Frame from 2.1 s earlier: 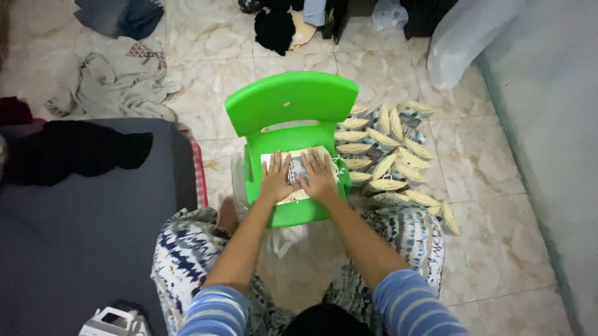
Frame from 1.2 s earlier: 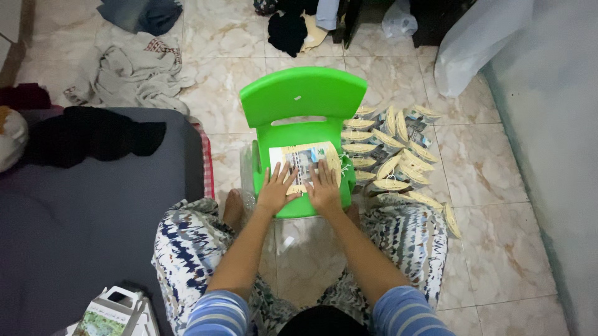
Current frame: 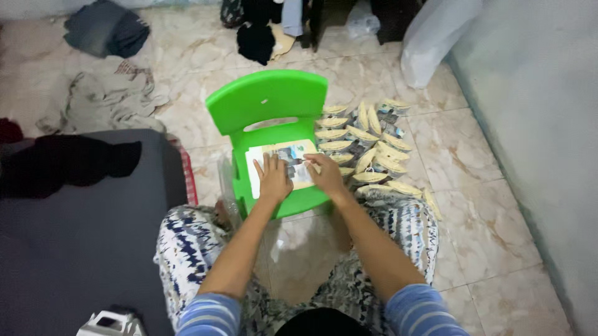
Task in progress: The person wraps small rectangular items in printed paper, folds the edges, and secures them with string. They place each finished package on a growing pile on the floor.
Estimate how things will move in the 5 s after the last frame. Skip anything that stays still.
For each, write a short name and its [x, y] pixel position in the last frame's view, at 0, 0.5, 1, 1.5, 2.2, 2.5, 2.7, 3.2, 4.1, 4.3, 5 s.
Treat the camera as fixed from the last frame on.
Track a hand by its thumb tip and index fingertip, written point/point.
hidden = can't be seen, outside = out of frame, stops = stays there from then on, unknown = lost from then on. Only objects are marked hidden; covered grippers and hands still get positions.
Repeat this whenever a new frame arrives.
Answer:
cream printed paper gift box: [340, 160] [340, 160] [341, 159] [343, 160] [359, 146] [322, 148] [294, 166] [278, 170] [259, 167] stops
left hand: [285, 179]/[284, 162] [342, 200]/[350, 184] [347, 183]/[344, 181] [348, 183]/[345, 181] [301, 197]/[303, 188] [286, 187]/[267, 159] [307, 197]/[270, 154] [304, 195]/[259, 149] [285, 177]/[277, 153] [287, 178]/[280, 154] [287, 176]/[260, 149]
right hand: [307, 165]/[306, 157] [350, 171]/[347, 161] [348, 181]/[347, 167] [344, 173]/[342, 164] [365, 154]/[376, 137] [338, 165]/[356, 144] [298, 178]/[314, 158] [299, 168]/[295, 163] [285, 171]/[288, 164] [287, 166]/[287, 162] [280, 179]/[288, 167]

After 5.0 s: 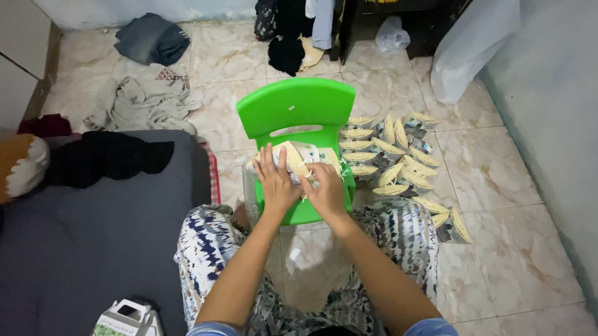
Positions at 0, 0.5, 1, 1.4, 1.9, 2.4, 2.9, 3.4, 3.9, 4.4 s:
cream printed paper gift box: [283, 162] [277, 158] [289, 155] [299, 164] [297, 168] [304, 166] [300, 158] [304, 157] [304, 159] [300, 153]
left hand: [306, 176]/[282, 147] [273, 148]/[259, 146] [253, 145]/[284, 146] [306, 168]/[277, 141] [299, 165]/[281, 142] [310, 180]/[289, 144] [305, 175]/[291, 153] [306, 165]/[293, 148] [298, 162]/[290, 146] [300, 164]/[288, 146]
right hand: [299, 177]/[308, 166] [308, 170]/[326, 144] [299, 177]/[315, 149] [298, 182]/[312, 152] [304, 172]/[307, 154] [313, 167]/[311, 150] [314, 165]/[316, 160] [308, 170]/[316, 149] [311, 168]/[316, 154] [306, 169]/[314, 157]

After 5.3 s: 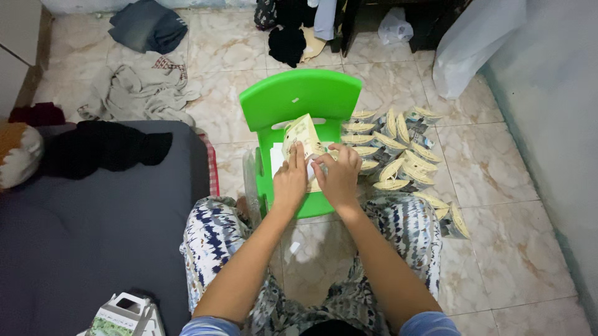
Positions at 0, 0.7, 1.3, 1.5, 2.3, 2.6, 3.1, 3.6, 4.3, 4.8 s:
cream printed paper gift box: [305, 147] [307, 149] [309, 151] [311, 154] [310, 154] [316, 162] [321, 149] [319, 148] [317, 151] [307, 143]
left hand: [305, 162]/[295, 143] [305, 164]/[297, 146] [308, 164]/[303, 147] [311, 165]/[304, 150] [310, 161]/[304, 148] [307, 163]/[306, 148] stops
right hand: [313, 165]/[318, 161] [312, 168]/[318, 161] [317, 168]/[321, 167] [316, 167]/[320, 166] [315, 166]/[320, 164] [318, 163]/[329, 151] [321, 158]/[331, 149] [323, 158]/[332, 148] [322, 162]/[342, 143] [326, 158]/[347, 148]

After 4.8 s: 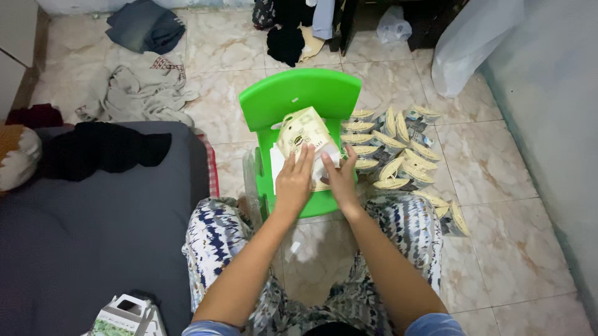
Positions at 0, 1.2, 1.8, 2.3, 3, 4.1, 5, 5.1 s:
cream printed paper gift box: [306, 142] [312, 144] [311, 149] [312, 160] [313, 154] [304, 143] [299, 164] [305, 169]
left hand: [306, 172]/[310, 146] [297, 156]/[298, 147] [313, 168]/[313, 154] [314, 160]/[295, 142] [298, 165]/[288, 140] [283, 150]/[286, 153] [278, 147]/[276, 153] [285, 151]/[281, 156]
right hand: [325, 157]/[347, 147] [323, 163]/[334, 141] [319, 165]/[338, 144] [329, 156]/[331, 149] [342, 149]/[340, 143] [336, 151]/[327, 157] [331, 153]/[331, 167] [341, 151]/[335, 162]

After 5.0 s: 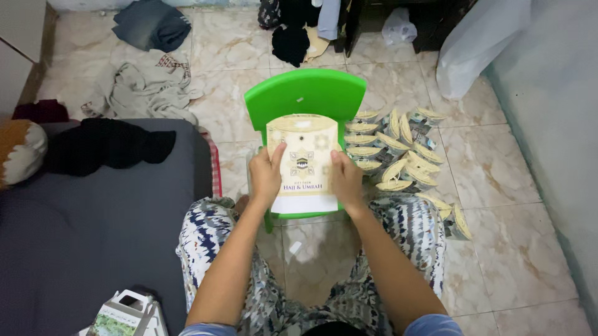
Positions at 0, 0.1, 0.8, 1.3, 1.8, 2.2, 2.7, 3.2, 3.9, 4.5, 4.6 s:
cream printed paper gift box: [303, 163] [309, 168] [309, 177] [317, 158] [312, 152] [324, 144] [310, 160] [309, 163] [306, 172] [312, 184] [313, 180]
left hand: [282, 146]/[280, 152] [289, 150]/[285, 155] [284, 146]/[283, 156] [315, 176]/[313, 175] [291, 150]/[259, 134] [279, 143]/[277, 140] [272, 178]/[269, 172] [284, 183]/[275, 177] [299, 169]/[286, 165] [310, 170]/[306, 170] [308, 171]/[306, 170]
right hand: [335, 153]/[335, 167] [345, 151]/[338, 162] [339, 149]/[340, 165] [356, 150]/[330, 154] [353, 158]/[346, 153] [359, 146]/[357, 136] [336, 153]/[336, 149] [333, 158]/[339, 151] [339, 155]/[344, 135] [316, 172]/[318, 165] [317, 170]/[320, 166]

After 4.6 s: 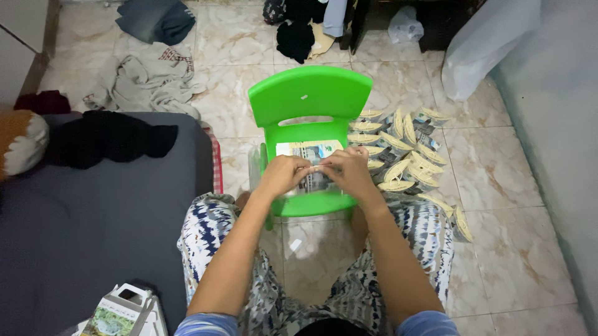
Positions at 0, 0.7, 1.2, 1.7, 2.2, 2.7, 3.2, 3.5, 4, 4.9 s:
cream printed paper gift box: [316, 181] [315, 177] [310, 149] [311, 131] [311, 147] [310, 164] stops
left hand: [311, 171]/[309, 171] [287, 157]/[283, 157] [290, 155]/[286, 152] [298, 154]/[293, 153] [298, 167]/[285, 159] [300, 181]/[270, 159] [313, 181]/[303, 159] [313, 182]/[304, 160] [310, 167]/[300, 161] [314, 165]/[297, 144]
right hand: [320, 171]/[324, 167] [346, 153]/[345, 149] [340, 151]/[346, 146] [329, 155]/[332, 149] [343, 157]/[345, 156] [338, 173]/[348, 166] [338, 173]/[349, 165] [312, 162]/[310, 148] [308, 163]/[320, 144] [306, 163]/[315, 144]

